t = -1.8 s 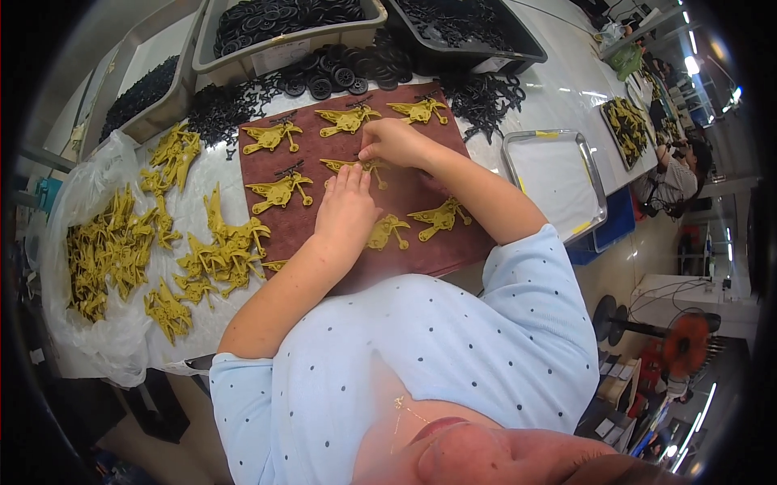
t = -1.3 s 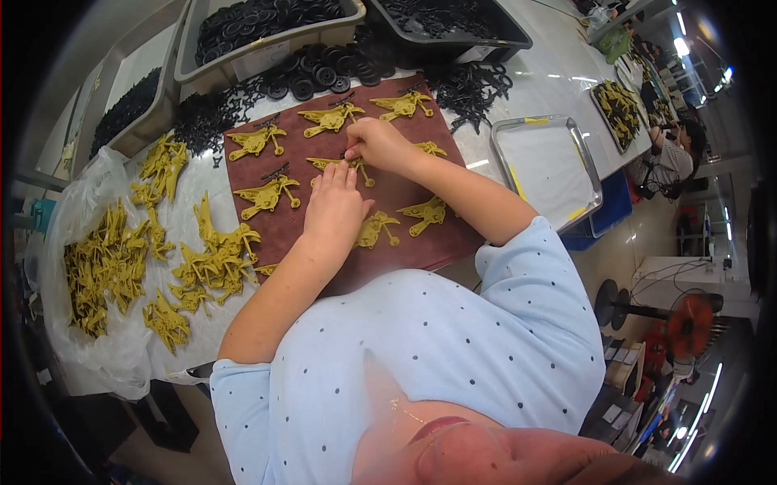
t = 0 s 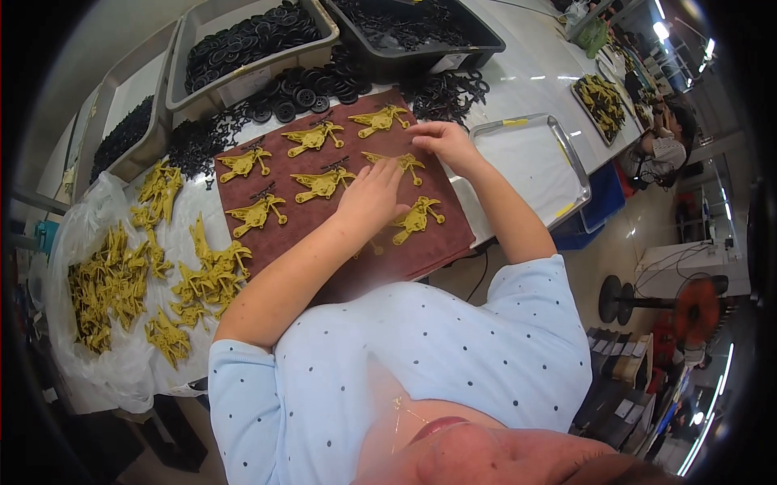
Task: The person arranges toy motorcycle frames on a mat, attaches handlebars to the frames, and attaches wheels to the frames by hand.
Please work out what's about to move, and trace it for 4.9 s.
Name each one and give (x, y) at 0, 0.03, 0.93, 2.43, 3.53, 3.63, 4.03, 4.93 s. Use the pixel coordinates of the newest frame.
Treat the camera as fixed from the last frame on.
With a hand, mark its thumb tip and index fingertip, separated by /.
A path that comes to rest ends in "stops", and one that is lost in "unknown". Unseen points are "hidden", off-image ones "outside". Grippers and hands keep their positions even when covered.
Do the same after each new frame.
black toy handlebar: (410, 136) (408, 141) (404, 154) (400, 143) stops
black toy handlebar: hidden hidden hidden (456, 134) (426, 191) stops
right hand: (417, 138)/(411, 129) (415, 142)/(409, 134) (406, 152)/(406, 150) (460, 135)/(457, 124) (423, 189)/(425, 183) (422, 190)/(424, 184) (440, 164)/(439, 160) (363, 220)/(356, 211)

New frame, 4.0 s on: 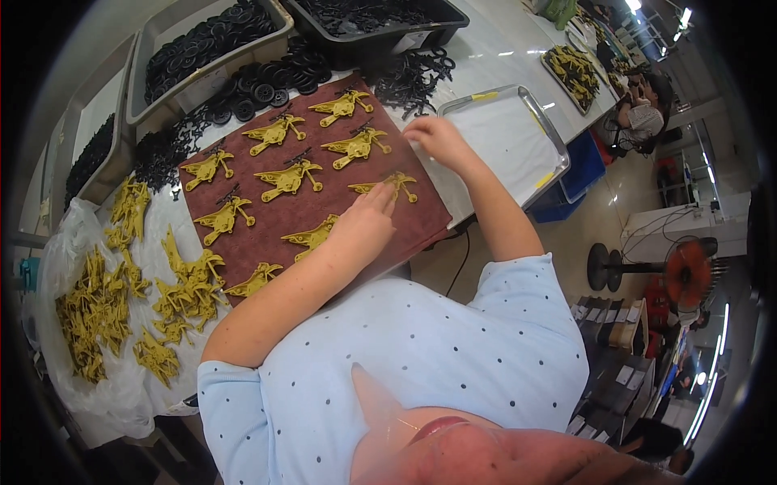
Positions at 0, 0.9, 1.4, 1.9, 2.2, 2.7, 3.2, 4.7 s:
black toy handlebar: hidden hidden hidden hidden hidden (404, 106) (314, 149) (248, 264)
left hand: (390, 231)/(391, 202) (336, 281)/(329, 237) (338, 275)/(330, 237) (338, 275)/(329, 237) (337, 271)/(328, 235) (328, 261)/(326, 224) (269, 307)/(262, 283) (277, 297)/(273, 283)
right hand: (409, 146)/(408, 142) (334, 211)/(326, 203) (337, 212)/(330, 211) (335, 220)/(331, 209) (334, 219)/(330, 209) (408, 105)/(399, 101) (338, 150)/(324, 144) (262, 238)/(254, 235)

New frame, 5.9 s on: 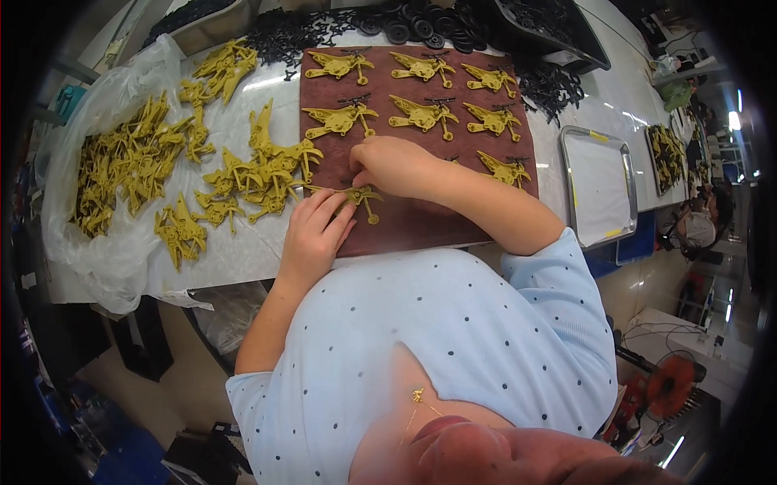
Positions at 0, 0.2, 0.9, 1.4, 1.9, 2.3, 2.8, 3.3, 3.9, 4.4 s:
left hand: (350, 224)/(350, 204) (348, 225)/(350, 206) (351, 224)/(352, 207) (352, 224)/(355, 206) (351, 224)/(355, 205) (352, 225)/(352, 205) (382, 217)/(377, 198) (424, 220)/(433, 194) (424, 215)/(437, 190) (424, 212)/(438, 189)
right hand: (359, 181)/(360, 170) (364, 188)/(365, 174) (368, 181)/(361, 175) (361, 186)/(366, 175) (356, 187)/(367, 177) (368, 165)/(367, 152) (452, 151)/(450, 144) (446, 161)/(452, 152) stops

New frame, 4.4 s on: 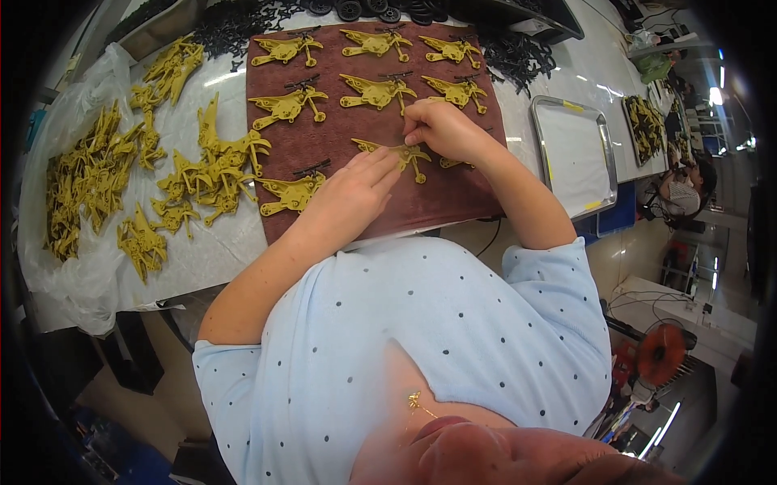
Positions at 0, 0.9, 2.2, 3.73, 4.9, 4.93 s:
black toy wheel: hidden hidden hidden outside (313, 63) (312, 63)
left hand: (386, 195)/(399, 170) (384, 195)/(396, 171) (380, 196)/(397, 172) (229, 87)/(235, 68) (246, 60)/(250, 53) (247, 61)/(251, 54)
right hand: (411, 140)/(413, 133) (405, 146)/(413, 137) (410, 139)/(414, 127) (387, 7)/outside (322, 62)/(324, 55) (323, 62)/(326, 54)

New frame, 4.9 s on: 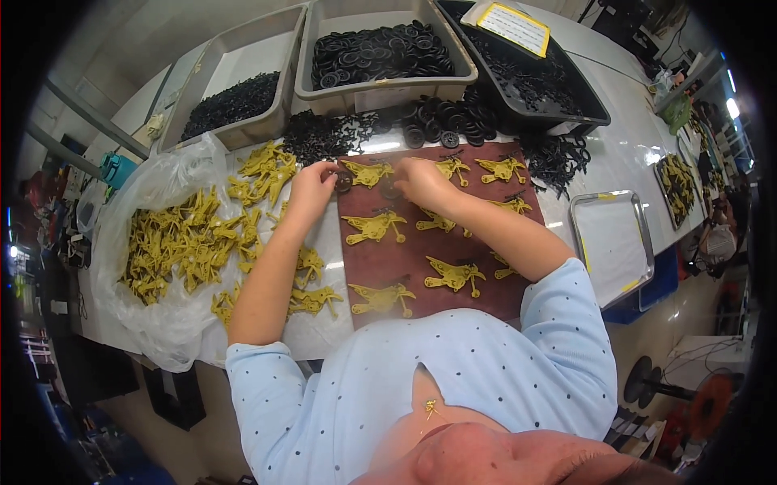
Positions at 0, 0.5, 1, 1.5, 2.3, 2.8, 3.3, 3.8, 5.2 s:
black toy wheel: hidden hidden (446, 145) (465, 173) (464, 182) stops
black toy wheel: hidden hidden hidden (412, 125) (421, 170) (418, 175) (423, 181) stops
black toy wheel: hidden hidden hidden hidden hidden (429, 132) (501, 150) (520, 179) hidden
black toy wheel: hidden hidden hidden hidden hidden hidden (409, 128) (483, 173) (483, 180)
left hand: (333, 176)/(336, 170) (339, 176)/(341, 171) (362, 164)/(362, 159) (411, 144)/(418, 139) (416, 185)/(418, 164) (417, 191)/(414, 173) (406, 145)/(414, 127) (479, 181)/(481, 160) (447, 124)/(448, 119)
right hand: (397, 183)/(399, 176) (396, 182)/(401, 179) (442, 142)/(451, 134) (468, 185)/(460, 165) (455, 147)/(449, 136) (435, 142)/(430, 128) (502, 161)/(501, 140) (518, 187)/(520, 169) (469, 112)/(474, 114)

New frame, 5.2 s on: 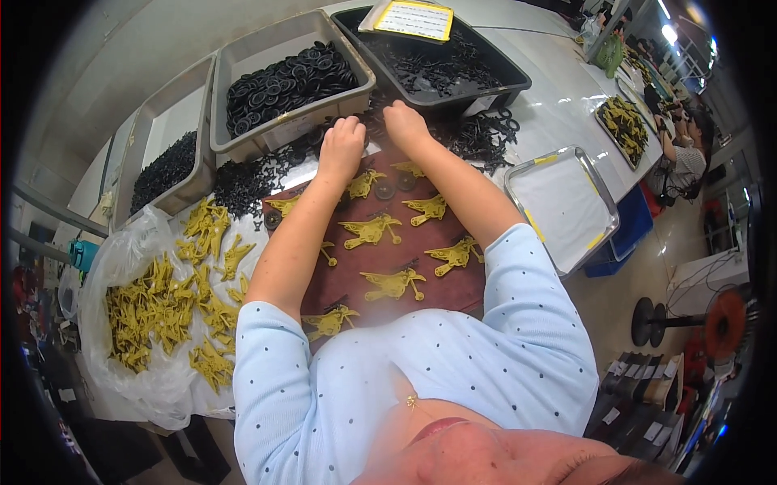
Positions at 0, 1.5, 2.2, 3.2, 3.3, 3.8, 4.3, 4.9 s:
black toy wheel: (388, 114) (460, 216) stops
black toy wheel: (356, 125) (417, 221) (418, 222) (418, 222) (418, 222) hidden hidden hidden
black toy wheel: hidden hidden hidden (406, 166) (411, 207) (399, 240) stops
black toy wheel: hidden hidden hidden (345, 201) (349, 229) (348, 250) (351, 237) (353, 231)
left hand: (360, 137)/(360, 132) (415, 236)/(414, 211) (394, 185)/(385, 183) (342, 203)/(345, 190) (342, 230)/(346, 217) (346, 262)/(343, 234) (355, 251)/(346, 226) (355, 242)/(347, 219)
right hand: (384, 118)/(390, 119) (465, 211)/(464, 208) (417, 148)/(415, 141) (413, 162)/(416, 160) (415, 207)/(415, 207) (407, 238)/(416, 239) (406, 234)/(414, 228) (407, 236)/(414, 229)

